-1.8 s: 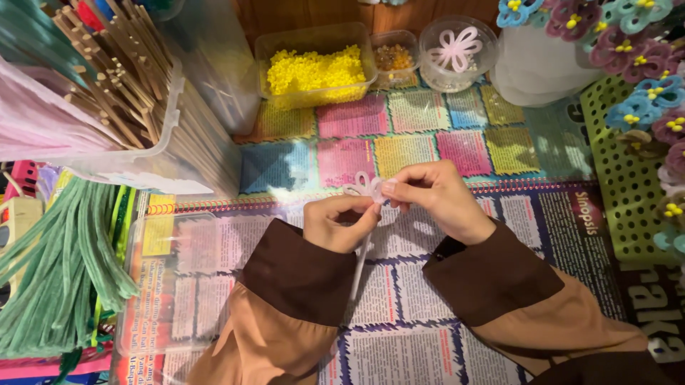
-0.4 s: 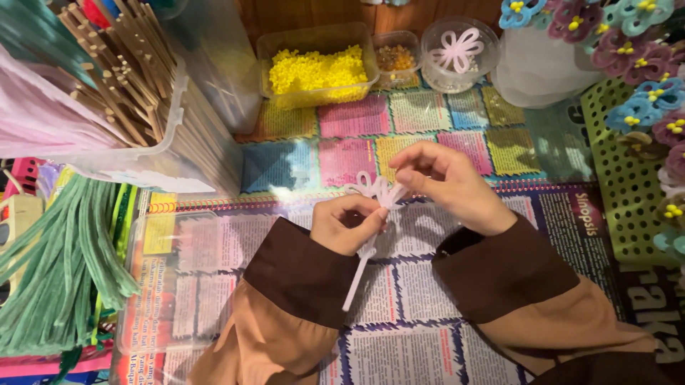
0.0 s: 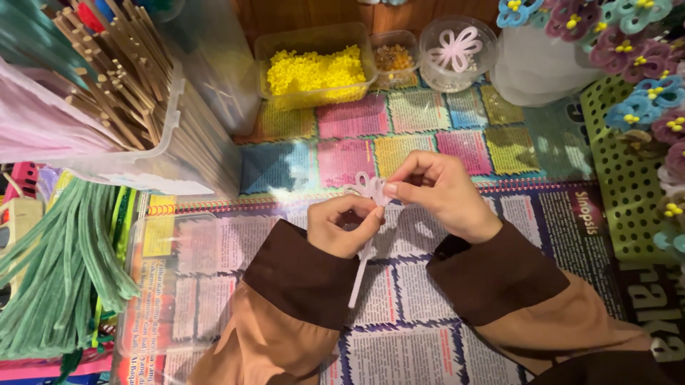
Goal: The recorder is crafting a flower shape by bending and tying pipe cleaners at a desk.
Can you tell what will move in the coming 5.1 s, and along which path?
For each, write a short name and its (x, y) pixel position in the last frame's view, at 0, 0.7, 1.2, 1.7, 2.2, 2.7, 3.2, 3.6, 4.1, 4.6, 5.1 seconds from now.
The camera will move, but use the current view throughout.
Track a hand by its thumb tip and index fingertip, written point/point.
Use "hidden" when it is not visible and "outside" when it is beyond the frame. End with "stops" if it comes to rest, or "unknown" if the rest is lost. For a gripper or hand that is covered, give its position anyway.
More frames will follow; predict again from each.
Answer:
pale pink pipe cleaner flower: (375, 194) (377, 196) (372, 191) (375, 192) (375, 192) (374, 195) (355, 184) (370, 190) stops
left hand: (380, 212)/(378, 213) (382, 218)/(382, 216) (372, 206)/(373, 207) (373, 207)/(376, 206) (377, 211)/(379, 208) (376, 214)/(377, 210) (350, 187)/(351, 195) (370, 205)/(368, 214) (375, 207)/(374, 209) (373, 204)/(374, 197) (370, 201)/(369, 195)
right hand: (391, 190)/(392, 184) (397, 193)/(394, 179) (405, 172)/(395, 152) (398, 181)/(385, 158) (396, 179)/(387, 170) (392, 189)/(385, 181) (383, 201)/(377, 188) (392, 180)/(395, 169) (391, 178)/(390, 173) (389, 178)/(384, 175) (388, 178)/(383, 174)

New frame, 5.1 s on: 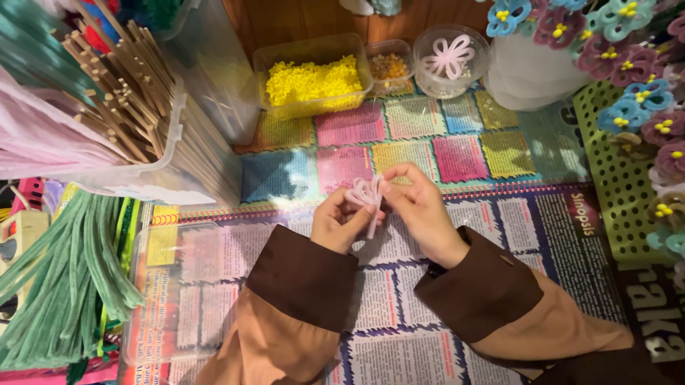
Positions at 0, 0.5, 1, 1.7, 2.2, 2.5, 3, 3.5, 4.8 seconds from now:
pale pink pipe cleaner flower: (368, 196) (369, 200) (372, 199) (371, 202) (370, 210) (370, 203) (373, 201) (373, 202) (356, 188)
left hand: (370, 208)/(369, 202) (366, 213)/(363, 211) (370, 219)/(370, 212) (363, 216)/(364, 217) (366, 231)/(363, 225) (370, 225)/(370, 216) (375, 223)/(375, 221) (373, 223)/(372, 219) (361, 202)/(359, 199)
right hand: (387, 185)/(382, 181) (400, 197)/(386, 189) (387, 204)/(391, 205) (402, 187)/(391, 189) (399, 215)/(392, 206) (390, 204)/(390, 203) (393, 198)/(388, 207) (393, 204)/(385, 199) (374, 208)/(372, 197)

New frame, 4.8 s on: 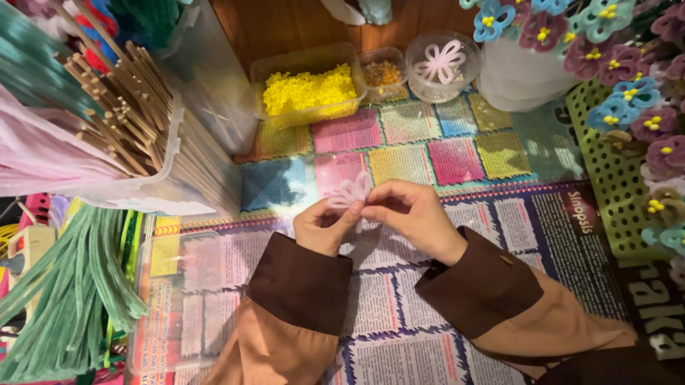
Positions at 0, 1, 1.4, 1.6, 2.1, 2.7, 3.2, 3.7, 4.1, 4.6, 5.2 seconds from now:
pale pink pipe cleaner flower: (352, 195) (359, 204) (361, 203) (365, 199) (360, 203) (359, 201) (364, 204) (354, 197) (348, 194) (356, 194) (359, 176)
left hand: (357, 208)/(356, 205) (358, 209)/(357, 205) (356, 207)/(358, 199) (362, 211)/(357, 203) (354, 205)/(358, 202) (351, 203)/(349, 198) (362, 210)/(360, 202) (338, 193)/(338, 193) (336, 192)/(334, 189) (344, 196)/(342, 192) (342, 190)/(341, 186)
right hand: (370, 214)/(367, 203) (375, 218)/(375, 208) (379, 217)/(372, 194) (377, 219)/(371, 214) (383, 208)/(374, 205) (383, 197)/(377, 187) (378, 211)/(376, 202) (390, 180)/(380, 168) (372, 209)/(379, 195) (382, 211)/(380, 177) (378, 179)/(379, 167)

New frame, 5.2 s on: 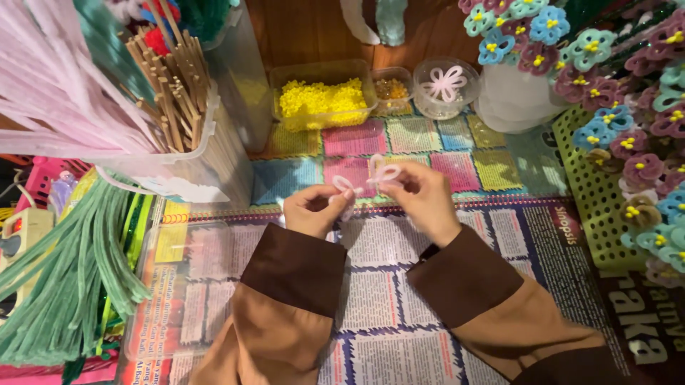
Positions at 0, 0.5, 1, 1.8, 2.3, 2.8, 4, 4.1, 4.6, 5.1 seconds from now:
pale pink pipe cleaner flower: (364, 184) (363, 185) (363, 190) (369, 197) (377, 208) (371, 206) (371, 198) (370, 196) (365, 198) (358, 204)
left hand: (347, 197)/(345, 193) (356, 195)/(353, 191) (355, 199)/(348, 189) (357, 204)/(353, 194) (367, 213)/(367, 199) (364, 208)/(363, 199) (369, 207)/(363, 195) (371, 206)/(363, 194) (365, 206)/(358, 199) (357, 208)/(350, 199)
right hand: (381, 188)/(383, 177) (376, 189)/(370, 191) (380, 193)/(371, 195) (382, 195)/(373, 193) (388, 205)/(382, 209) (382, 209)/(375, 206) (376, 196)/(371, 198) (377, 195)/(373, 195) (375, 199)/(371, 192) (365, 214)/(367, 199)

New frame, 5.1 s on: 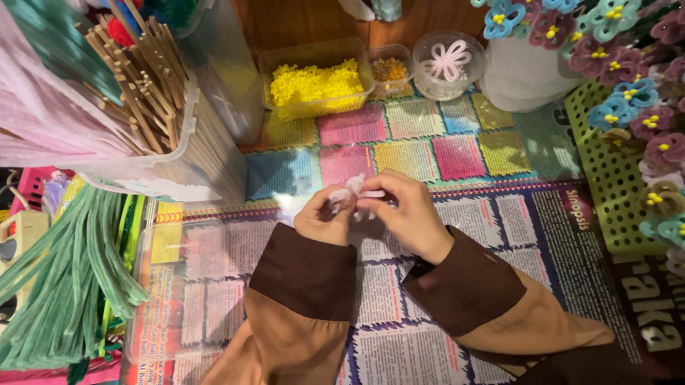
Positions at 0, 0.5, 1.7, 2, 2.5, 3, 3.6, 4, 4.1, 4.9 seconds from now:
pale pink pipe cleaner flower: (354, 195) (361, 195) (333, 208) (337, 226) (343, 219) (332, 223) (343, 211) (340, 202) (342, 197) (356, 212)
left hand: (354, 198)/(346, 190) (355, 197)/(357, 195) (331, 216)/(332, 205) (336, 232)/(341, 218) (340, 218)/(341, 209) (333, 228)/(337, 220) (337, 208)/(338, 200) (329, 203)/(338, 201) (335, 212)/(343, 193) (357, 220)/(355, 210)
right hand: (361, 206)/(362, 191) (371, 195)/(371, 190) (366, 203)/(357, 202) (372, 222)/(364, 211) (362, 213)/(361, 215) (367, 223)/(361, 219) (359, 205)/(357, 204) (366, 213)/(363, 204) (366, 206)/(366, 196) (370, 210)/(366, 214)

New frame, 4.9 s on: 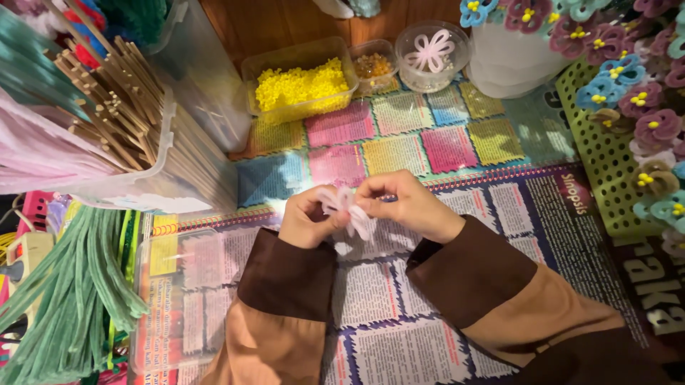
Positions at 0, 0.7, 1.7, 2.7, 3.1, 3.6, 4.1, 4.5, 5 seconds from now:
pale pink pipe cleaner flower: (347, 211) (325, 205) (340, 185) (339, 186) (334, 188) (342, 190) stops
left hand: (349, 219)/(346, 209) (328, 223)/(332, 199) (350, 197)/(335, 180) (336, 194)/(331, 187) (322, 192)/(319, 188) (326, 214)/(330, 197) (321, 209)/(325, 196) (330, 188)/(324, 165) (330, 194)/(325, 178)
right hand: (359, 208)/(357, 212) (355, 208)/(351, 200) (360, 191)/(361, 182) (351, 199)/(354, 195) (353, 194)/(351, 190) (348, 207)/(350, 200) (344, 207)/(345, 198) (353, 189)/(357, 182) (352, 190)/(350, 180)

